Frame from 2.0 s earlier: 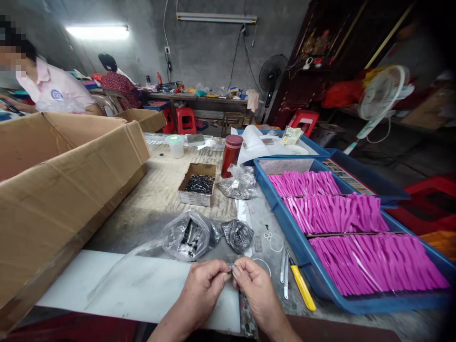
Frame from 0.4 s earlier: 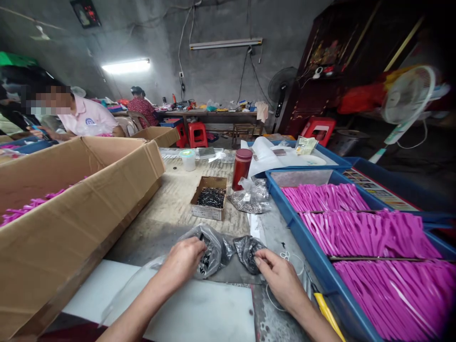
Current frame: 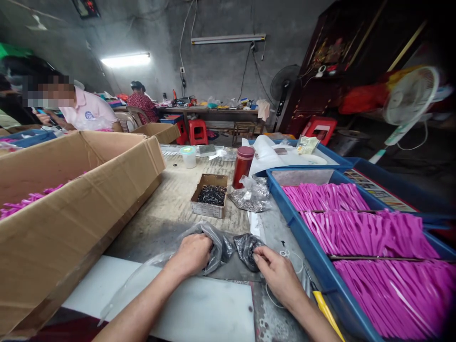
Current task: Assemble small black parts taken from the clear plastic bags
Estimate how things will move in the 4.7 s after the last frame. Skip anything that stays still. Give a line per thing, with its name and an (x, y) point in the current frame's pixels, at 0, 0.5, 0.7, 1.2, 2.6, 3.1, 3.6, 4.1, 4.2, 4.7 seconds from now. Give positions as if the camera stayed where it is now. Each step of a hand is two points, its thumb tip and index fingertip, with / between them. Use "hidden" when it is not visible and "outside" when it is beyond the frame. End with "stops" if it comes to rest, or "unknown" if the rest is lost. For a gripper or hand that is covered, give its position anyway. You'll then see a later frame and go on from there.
small black part: hidden hidden hidden hidden (206, 242) (205, 243) (207, 245) (212, 251) (215, 254) (238, 275)
tiny dark fitting: hidden hidden hidden hidden hidden hidden hidden hidden (251, 254) (249, 270)
left hand: (206, 250)/(210, 254) (204, 252)/(210, 259) (203, 252)/(212, 256) (207, 256)/(214, 256) (205, 245)/(207, 251) (207, 248)/(209, 239) (208, 248)/(209, 245) (211, 254)/(213, 257) (213, 257)/(216, 259) (238, 276)/(238, 278)
right hand: (256, 254)/(252, 258) (259, 252)/(253, 257) (257, 253)/(252, 256) (254, 254)/(251, 257) (253, 251)/(252, 258) (256, 255)/(249, 254) (259, 256)/(249, 254) (260, 261)/(250, 254) (258, 264)/(249, 255) (253, 274)/(245, 266)

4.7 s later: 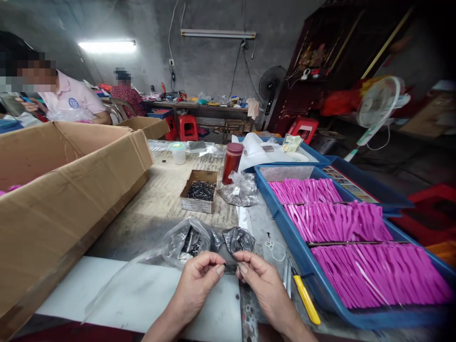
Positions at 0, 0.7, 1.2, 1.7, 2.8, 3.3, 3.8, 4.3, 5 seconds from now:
small black part: (226, 266) (232, 270) (230, 275) (229, 276) (232, 272) (232, 271) (233, 273) stops
tiny dark fitting: (236, 261) (235, 269) (232, 273) (231, 275) (236, 271) (235, 270) (236, 271) stops
left hand: (226, 267)/(225, 269) (234, 273)/(234, 275) (226, 277)/(229, 287) (227, 279)/(227, 286) (234, 275)/(231, 280) (233, 274)/(233, 280) (235, 276)/(237, 282) (234, 277)/(237, 285) (232, 278)/(235, 288)
right hand: (239, 265)/(233, 258) (235, 270)/(236, 266) (234, 276)/(229, 272) (233, 278)/(227, 276) (239, 267)/(239, 277) (238, 267)/(239, 278) (240, 266)/(240, 277) (240, 266)/(241, 278) (234, 271)/(236, 282)

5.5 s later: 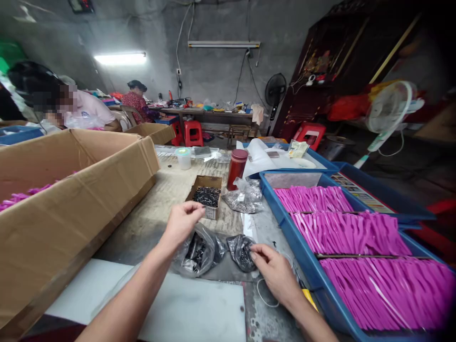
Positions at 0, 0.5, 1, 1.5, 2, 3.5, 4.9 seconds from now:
small black part: hidden hidden hidden hidden (203, 250) (229, 276) (237, 285)
left hand: (204, 209)/(204, 214) (196, 229)/(200, 234) (197, 256)/(200, 259) (196, 247)/(200, 256) (202, 255)/(206, 252) (228, 279)/(228, 285) (238, 286)/(238, 296)
right hand: (252, 253)/(248, 254) (248, 257)/(244, 259) (247, 255)/(244, 261) (248, 253)/(244, 259) (248, 254)/(241, 256) (247, 273)/(243, 268) (241, 287)/(239, 282)

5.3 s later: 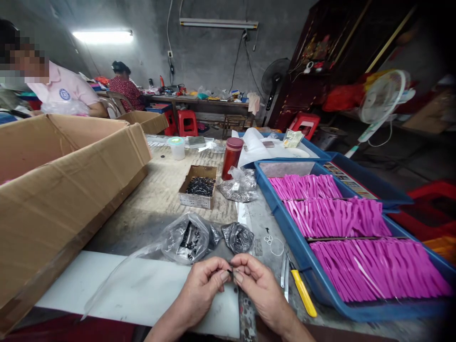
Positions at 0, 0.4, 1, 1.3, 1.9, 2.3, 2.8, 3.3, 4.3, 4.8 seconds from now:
small black part: (230, 271) (230, 271) (230, 271) (230, 271) (230, 272) (230, 273) (230, 275) (230, 274) (219, 252) hidden
left hand: (230, 272)/(232, 283) (230, 273)/(231, 283) (231, 273)/(231, 285) (231, 273)/(231, 284) (231, 275)/(232, 285) (231, 275)/(232, 285) (228, 279)/(230, 289) (228, 279)/(232, 288) (218, 254)/(219, 260) (197, 180)/(199, 174)
right hand: (235, 272)/(231, 268) (234, 274)/(231, 267) (234, 274)/(233, 267) (233, 274)/(231, 268) (232, 276)/(232, 269) (233, 277)/(233, 270) (233, 277)/(234, 272) (232, 276)/(233, 267) (237, 259)/(235, 254) (241, 242)/(237, 247)

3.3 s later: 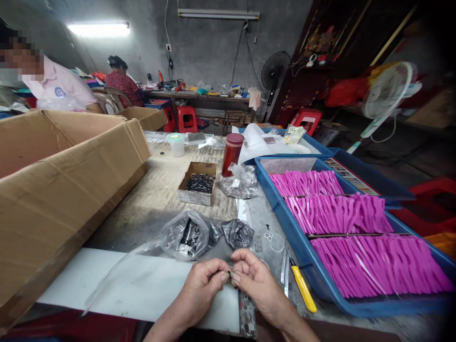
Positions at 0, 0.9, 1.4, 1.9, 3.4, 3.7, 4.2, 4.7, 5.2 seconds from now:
small black part: (230, 271) (219, 249) hidden hidden hidden hidden hidden hidden hidden
small black part: hidden hidden hidden hidden (197, 237) (199, 237) (206, 245) (217, 253) (229, 260)
left hand: (228, 275)/(232, 284) (218, 251)/(219, 257) (197, 177)/(198, 170) unknown
right hand: (232, 273)/(233, 263) (237, 255)/(235, 251) (242, 238)/(237, 243) (240, 237)/(236, 242) (242, 240)/(233, 242) (241, 241)/(234, 244) (242, 239)/(237, 243) (243, 250)/(235, 246) (238, 262)/(236, 258)

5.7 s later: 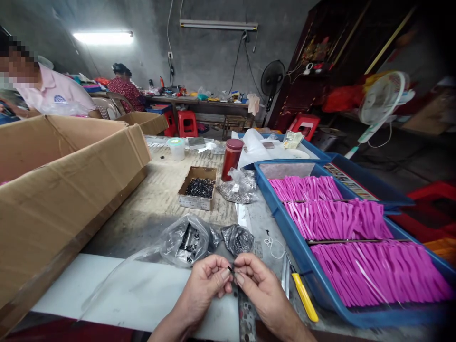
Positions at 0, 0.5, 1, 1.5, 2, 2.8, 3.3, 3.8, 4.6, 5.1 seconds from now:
left hand: (233, 269)/(230, 275) (232, 270)/(229, 277) (232, 271)/(229, 277) (232, 272)/(230, 278) (232, 273)/(230, 281) (233, 276)/(231, 284) (235, 278)/(232, 286) (234, 276)/(232, 283) (192, 199)/(197, 196) (191, 245)/(197, 249)
right hand: (236, 273)/(233, 269) (235, 274)/(232, 272) (233, 275)/(233, 273) (233, 276)/(233, 274) (234, 277)/(233, 273) (235, 277)/(236, 273) (233, 277)/(235, 270) (234, 272)/(233, 264) (242, 245)/(236, 248) (240, 245)/(236, 248)

